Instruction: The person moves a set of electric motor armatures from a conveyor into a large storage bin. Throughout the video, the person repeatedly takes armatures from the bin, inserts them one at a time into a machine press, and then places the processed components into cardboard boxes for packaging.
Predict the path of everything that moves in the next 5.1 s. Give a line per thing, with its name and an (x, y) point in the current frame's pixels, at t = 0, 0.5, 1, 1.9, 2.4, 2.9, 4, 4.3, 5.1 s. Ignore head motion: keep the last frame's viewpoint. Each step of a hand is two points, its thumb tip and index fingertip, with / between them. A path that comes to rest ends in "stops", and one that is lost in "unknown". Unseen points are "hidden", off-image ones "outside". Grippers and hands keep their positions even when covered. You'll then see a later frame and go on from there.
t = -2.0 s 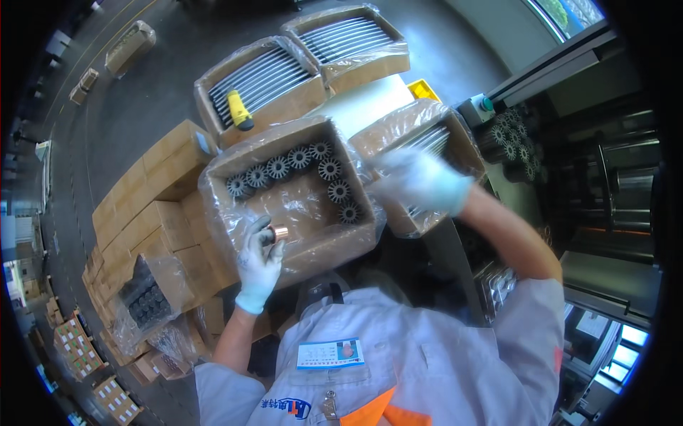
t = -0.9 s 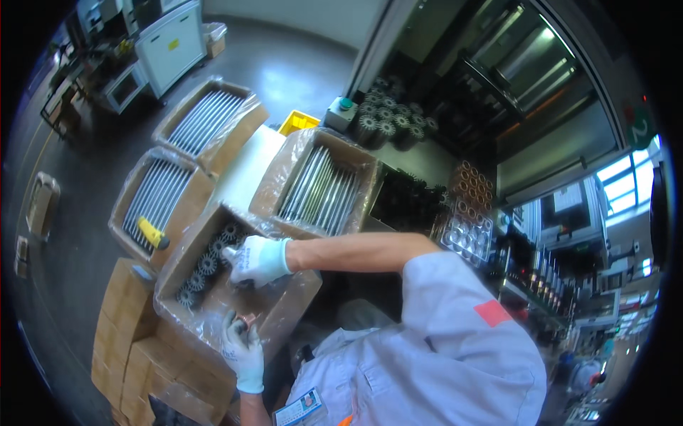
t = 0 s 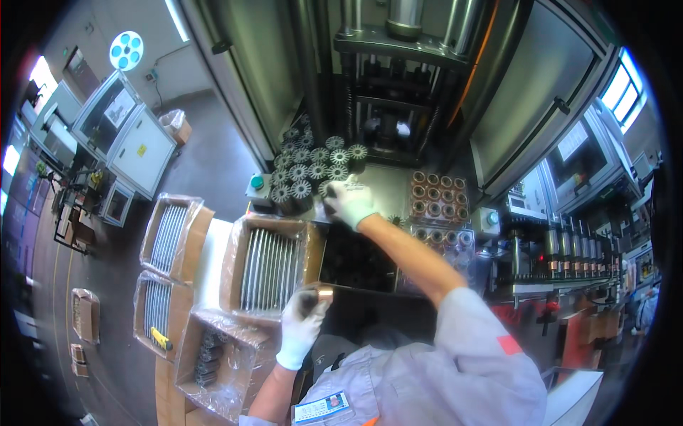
copper commutator ring: (323, 294) (357, 211) (372, 149) (382, 137) (388, 130) (388, 130) hidden hidden hidden
slotted steel rotor core: (330, 193) (344, 192) (344, 192) (344, 192) (344, 192) (344, 192) (354, 148) (381, 106) (392, 101)
motor armature with copper end: (388, 124) (391, 121) (397, 148) (515, 237) (515, 237) (515, 237) hidden hidden hidden
black plastic toothed end cap: hidden hidden hidden hidden hidden (397, 189) (391, 109) (392, 116) hidden
left hand: (324, 302)/(318, 293) (351, 230)/(350, 226) (365, 161)/(359, 157) (392, 141)/(381, 135) (373, 147)/(371, 134) (315, 193)/(319, 172) (353, 162)/(348, 146) (376, 117)/(371, 106) (375, 103)/(379, 82)
right hand: (327, 201)/(331, 189) (374, 127)/(397, 115) (383, 144)/(383, 142) (523, 239)/(537, 224) (392, 227)/(393, 227) (397, 204)/(389, 197) (400, 111)/(394, 102) (388, 171)/(386, 161) (384, 216)/(380, 211)

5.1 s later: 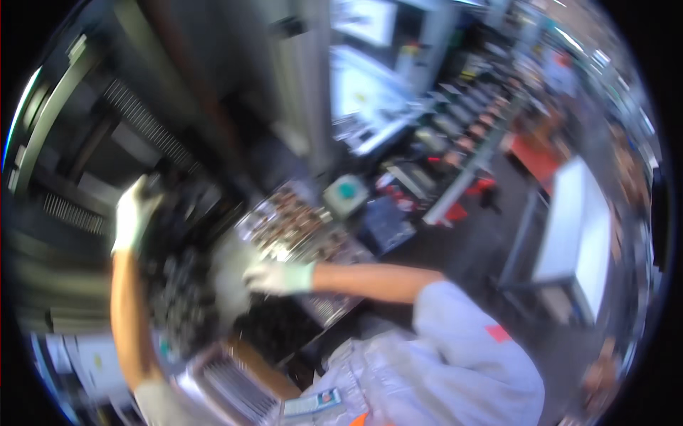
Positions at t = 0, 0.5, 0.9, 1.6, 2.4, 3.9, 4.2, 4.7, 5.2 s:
slotted steel rotor core: (155, 192) (159, 212) (159, 212) (159, 212) (159, 212) hidden hidden hidden hidden
black plastic toothed end cap: hidden (252, 277) (216, 269) (159, 191) hidden hidden hidden hidden hidden
steel shaft: hidden hidden (218, 380) (230, 391) (105, 161) hidden hidden hidden hidden
left hand: (147, 210)/(133, 187) (194, 329)/(189, 326) (227, 375)/(207, 370) (243, 399)/(241, 393) (112, 148)/(118, 161) (513, 236)/(507, 230) (545, 177)/(531, 167) (518, 73)/(499, 73) (479, 72)/(475, 81)
right hand: (245, 297)/(240, 291) (253, 269)/(247, 265) (216, 263)/(210, 255) (165, 186)/(154, 182) (338, 235)/(328, 225) (517, 209)/(511, 204) (545, 185)/(542, 184) (528, 76)/(520, 73) (495, 58)/(492, 62)

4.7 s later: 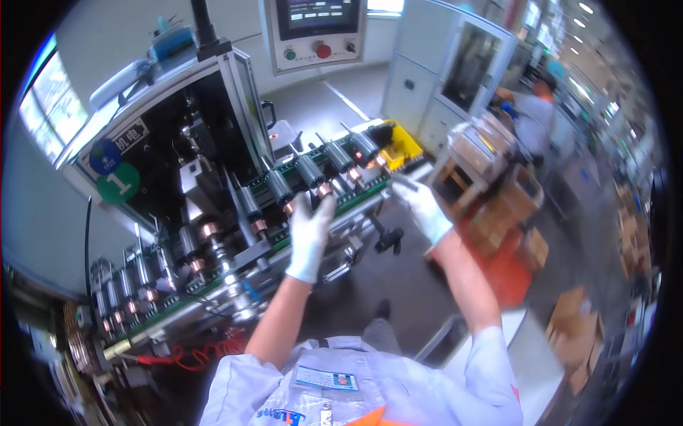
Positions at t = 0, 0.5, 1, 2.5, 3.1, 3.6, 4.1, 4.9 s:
bunch of four motor armatures: (323, 167) (315, 177) (321, 168) (439, 376) outside outside outside outside
left hand: (330, 197)/(303, 194) (276, 193)/(267, 210) (291, 169)/(288, 178) (497, 382)/(459, 386) outside outside outside (409, 425)/outside
right hand: (395, 186)/(391, 177) (352, 146)/(351, 154) (341, 143)/(334, 153) (425, 316)/(423, 349) outside outside outside outside

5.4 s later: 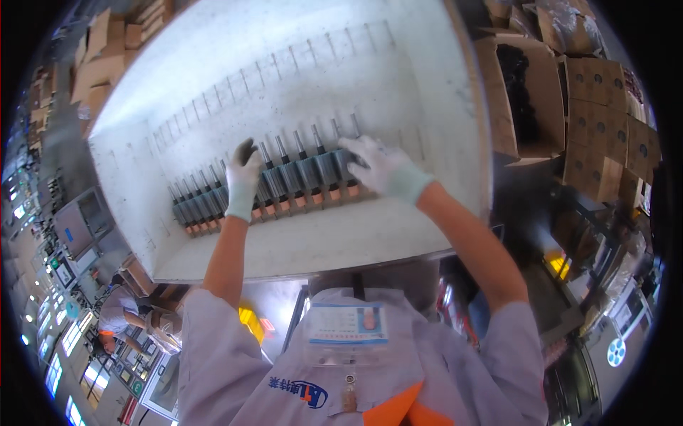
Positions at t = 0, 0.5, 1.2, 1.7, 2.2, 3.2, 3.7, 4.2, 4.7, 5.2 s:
slotted steel rotor core: hidden hidden (549, 376) (549, 376) (547, 376) (476, 388) hidden hidden hidden hidden
copper commutator ring: hidden hidden hidden (554, 348) (573, 351) hidden hidden (545, 366) hidden hidden
black plastic toothed end cap: hidden hidden hidden hidden hidden hidden hidden hidden (564, 358) (556, 380)
left hand: (257, 152)/(252, 141) (329, 178)/(314, 162) (587, 320)/(587, 323) (555, 345)/(553, 347) (574, 351)/(572, 349) (543, 361)/(542, 364) (545, 362)/(543, 367) (593, 329)/(590, 335) (577, 334)/(574, 341) (582, 338)/(583, 343)
right hand: (357, 165)/(345, 145) (558, 250)/(556, 240) (568, 325)/(567, 320) (549, 359)/(548, 357) (549, 369)/(541, 375) (476, 381)/(462, 387) (524, 380)/(520, 387) (554, 338)/(552, 338) (563, 356)/(560, 360) (555, 379)/(551, 381)

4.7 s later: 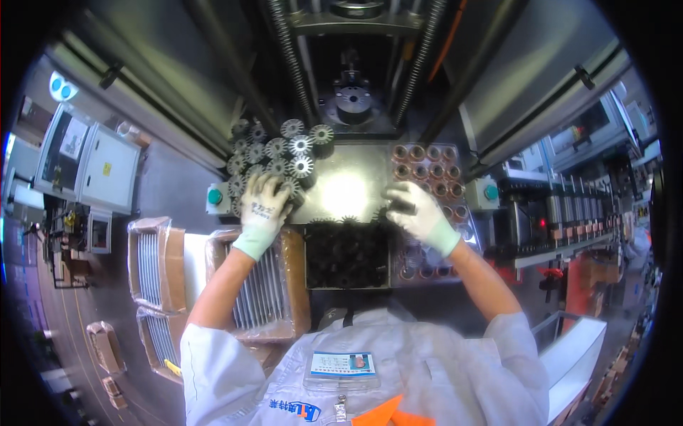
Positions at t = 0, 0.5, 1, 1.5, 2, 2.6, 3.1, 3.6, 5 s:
slotted steel rotor core: (288, 192) (287, 202) (293, 168) (339, 66) (353, 59) (350, 82) stops
black plastic toothed end cap: (388, 209) (396, 123) (353, 74) (350, 89) hidden hidden hidden hidden hidden
black plastic toothed end cap: hidden hidden hidden hidden (350, 218) (352, 219) (354, 106) (352, 67) hidden
steel shaft: hidden hidden hidden hidden hidden hidden (240, 259) (250, 279) (323, 5)
left hand: (287, 208)/(289, 190) (283, 220)/(275, 207) (296, 179)/(279, 168) (339, 75)/(329, 63) (354, 61)/(350, 44) (263, 253)/(259, 245) (253, 260)/(242, 249) (256, 297)/(255, 295) outside/(336, 6)
right hand: (391, 213)/(387, 192) (404, 132)/(399, 113) (363, 67)/(360, 56) (362, 109)/(364, 97) (357, 232)/(351, 218) (365, 223)/(358, 217) (363, 116)/(356, 104) (361, 66)/(349, 60) (500, 212)/(499, 202)

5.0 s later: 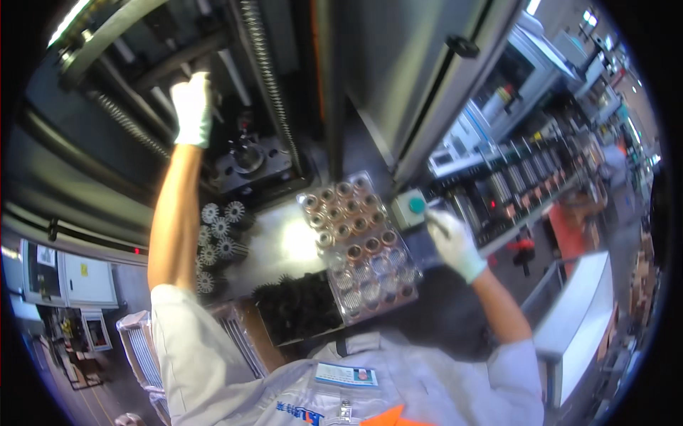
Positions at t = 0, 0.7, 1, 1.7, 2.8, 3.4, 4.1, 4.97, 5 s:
clear plastic tray partly filled with commutators: (371, 275) (372, 279) (379, 281) (368, 342) hidden hidden hidden hidden hidden
left hand: (207, 72)/(210, 85) (351, 309)/(335, 288) (355, 313)/(344, 290) (345, 402)/(335, 401) outside outside outside outside outside
right hand: (432, 226)/(429, 216) (412, 253)/(418, 237) (415, 267)/(413, 255) (365, 365)/(349, 362) outside outside outside outside outside

